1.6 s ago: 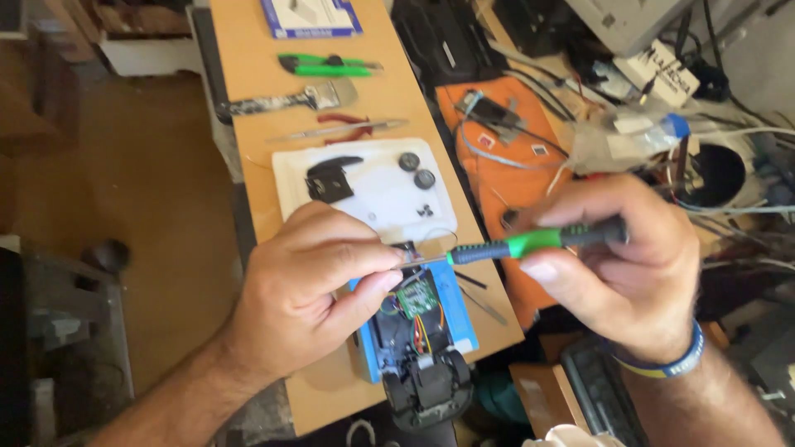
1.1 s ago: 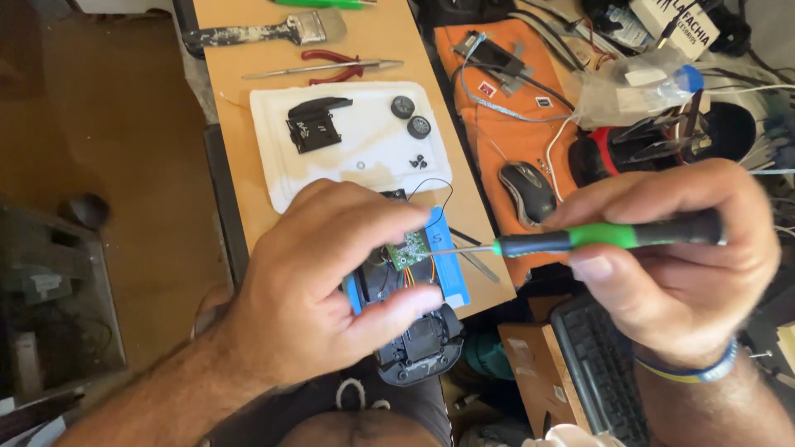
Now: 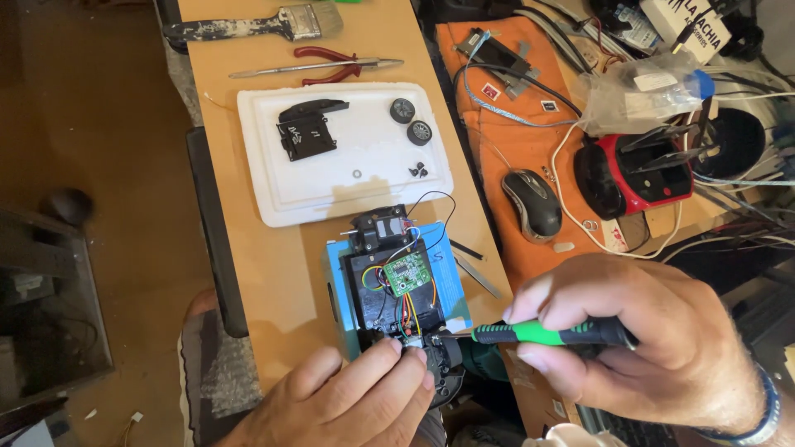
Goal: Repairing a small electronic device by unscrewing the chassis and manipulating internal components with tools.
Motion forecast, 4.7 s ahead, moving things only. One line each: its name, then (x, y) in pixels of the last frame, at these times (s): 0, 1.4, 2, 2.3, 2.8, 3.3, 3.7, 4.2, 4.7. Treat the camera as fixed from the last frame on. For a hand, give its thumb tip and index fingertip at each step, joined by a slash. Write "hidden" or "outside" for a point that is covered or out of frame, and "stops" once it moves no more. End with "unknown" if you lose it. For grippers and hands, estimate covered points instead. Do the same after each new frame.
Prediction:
green and black screwdriver: (532, 333) (504, 336) (503, 335) (504, 338) (499, 333) (500, 334) (497, 342) stops
left hand: (423, 390)/(428, 383) (422, 432)/(427, 375) (423, 442)/(425, 375) (425, 438)/(424, 373) (422, 431)/(422, 375) (416, 413)/(422, 376) (419, 394)/(422, 381) (421, 393)/(422, 383) (422, 385)/(422, 379)
right hand: (527, 356)/(549, 322) (485, 369)/(541, 321) (479, 357)/(545, 325) (478, 361)/(546, 324) (480, 357)/(540, 325) (475, 361)/(541, 331) (483, 361)/(497, 326) (485, 362)/(502, 328) (480, 370)/(513, 329)

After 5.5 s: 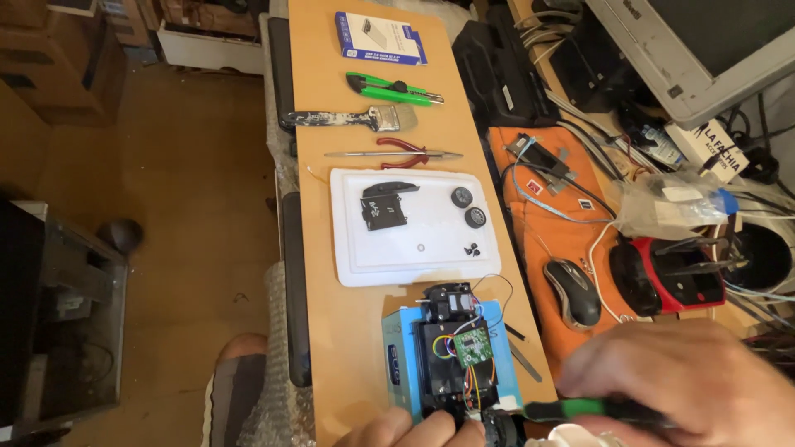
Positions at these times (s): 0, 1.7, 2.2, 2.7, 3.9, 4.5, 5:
green and black screwdriver: (574, 409) (593, 289) (459, 201) (449, 200) (455, 196) (470, 203) (488, 234)
right hand: (575, 424)/(579, 394) (610, 302)/(616, 273) (463, 210)/(470, 193) (452, 210)/(459, 193) (461, 202)/(468, 189) (474, 210)/(486, 197) (491, 251)/(501, 228)

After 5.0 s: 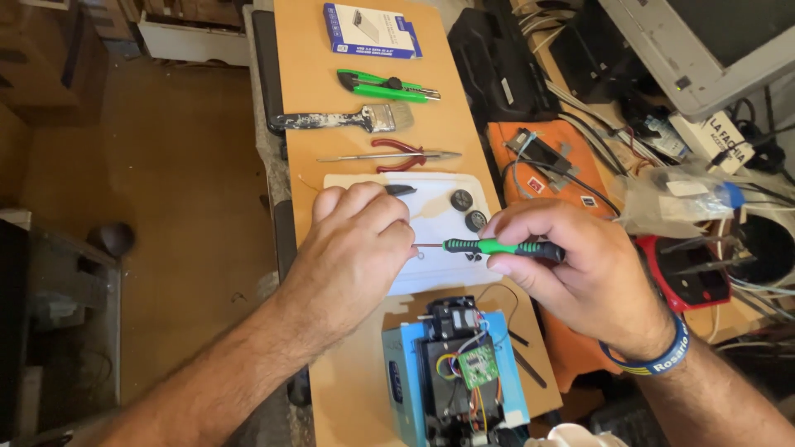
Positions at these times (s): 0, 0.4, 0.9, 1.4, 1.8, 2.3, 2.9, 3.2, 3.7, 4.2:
green and black screwdriver: (489, 247) (555, 324) outside outside outside outside outside outside stops
left hand: (418, 251)/(398, 248) (443, 294)/(427, 318) outside outside outside outside outside outside outside outside
right hand: (493, 265)/(503, 241) (540, 344)/(569, 312) outside outside outside outside outside outside outside outside

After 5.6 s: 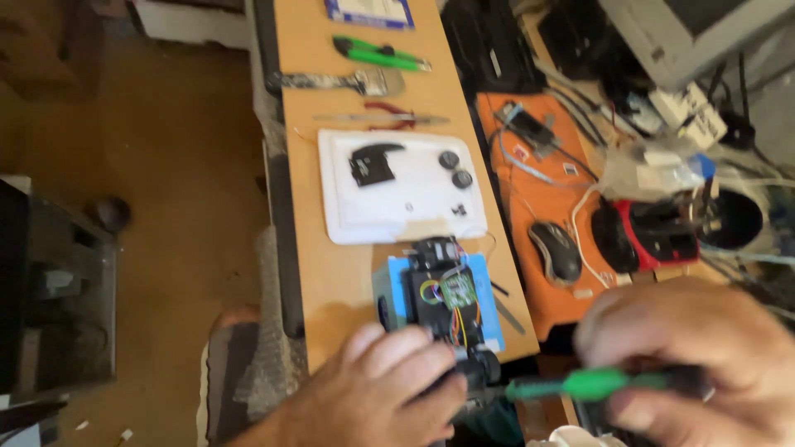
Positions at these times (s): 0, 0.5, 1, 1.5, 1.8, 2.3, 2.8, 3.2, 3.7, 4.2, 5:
green and black screwdriver: (584, 385) (445, 156) (422, 154) (429, 153) (432, 152) (449, 151) (538, 220) (581, 295) (606, 319) (595, 315) (601, 325)
left hand: (452, 426)/(460, 383) (402, 344)/(407, 336) (322, 284)/(343, 288) (367, 193)/(360, 172) (378, 180)/(373, 173) (364, 164)/(371, 160) (417, 207)/(422, 203) (441, 264)/(439, 258) (477, 283)/(488, 269) (468, 270)/(482, 260) (493, 293)/(493, 280)
right hand: (615, 400)/(591, 356) (459, 163)/(459, 149) (435, 158)/(436, 147) (443, 157)/(445, 145) (446, 154)/(448, 145) (465, 157)/(470, 144) (561, 235)/(575, 210) (611, 328)/(629, 289) (650, 355)/(660, 321) (638, 350)/(653, 317) (619, 352)/(642, 317)

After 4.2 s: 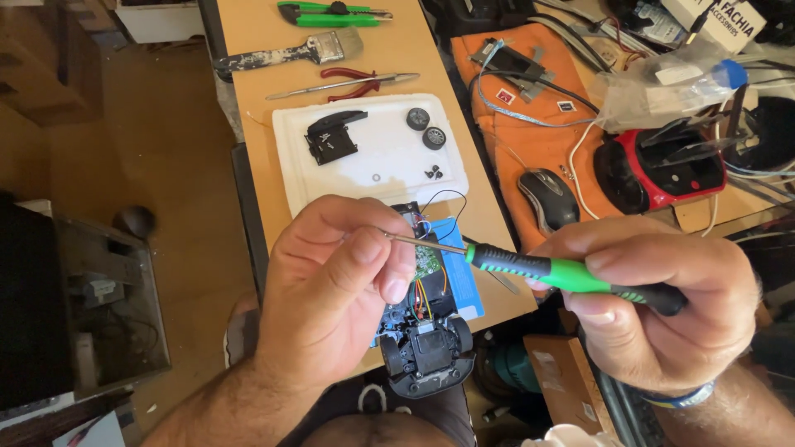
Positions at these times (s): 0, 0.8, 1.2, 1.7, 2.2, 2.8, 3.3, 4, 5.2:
green and black screwdriver: (549, 272) (551, 283) (591, 355) (541, 375) (527, 376) (491, 369) (509, 375) (502, 379) (494, 374)
left hand: (373, 242)/(396, 229) (390, 267)/(398, 251) (408, 429)/(400, 334) (430, 392)/(426, 365) (418, 387)/(428, 366) (430, 393)/(426, 363) stops
right hand: (596, 306)/(614, 266) (568, 311)/(597, 269) (606, 373)/(615, 336) (538, 396)/(548, 363) (527, 398)/(534, 361) (526, 415)/(515, 376) (487, 403)/(555, 362) (484, 419)/(522, 369) (485, 405)/(511, 365)

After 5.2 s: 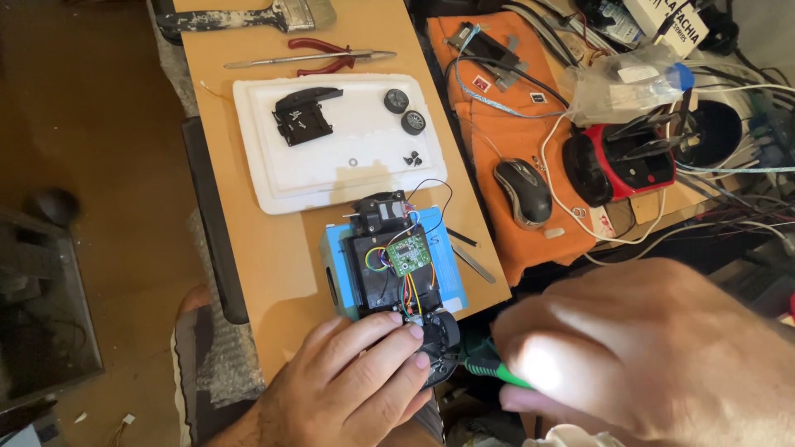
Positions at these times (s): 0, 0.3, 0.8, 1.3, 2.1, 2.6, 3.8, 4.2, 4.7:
green and black screwdriver: (507, 372) (508, 369) (537, 359) (577, 216) (353, 84) (351, 91) (371, 92) (401, 116) (469, 182)
left hand: (428, 393)/(421, 360) (428, 391)/(422, 358) (426, 387)/(424, 362) (309, 357)/(315, 348) (217, 266)/(208, 251) (215, 261)/(197, 238) (299, 117)/(295, 109) (305, 128)/(302, 127) (359, 188)/(335, 182)
right hand: (502, 407)/(521, 362) (501, 420)/(530, 362) (539, 398)/(547, 343) (596, 236)/(601, 182) (363, 95)/(366, 71) (362, 100)/(365, 79) (383, 100)/(390, 79) (417, 130)/(424, 102) (490, 212)/(495, 156)

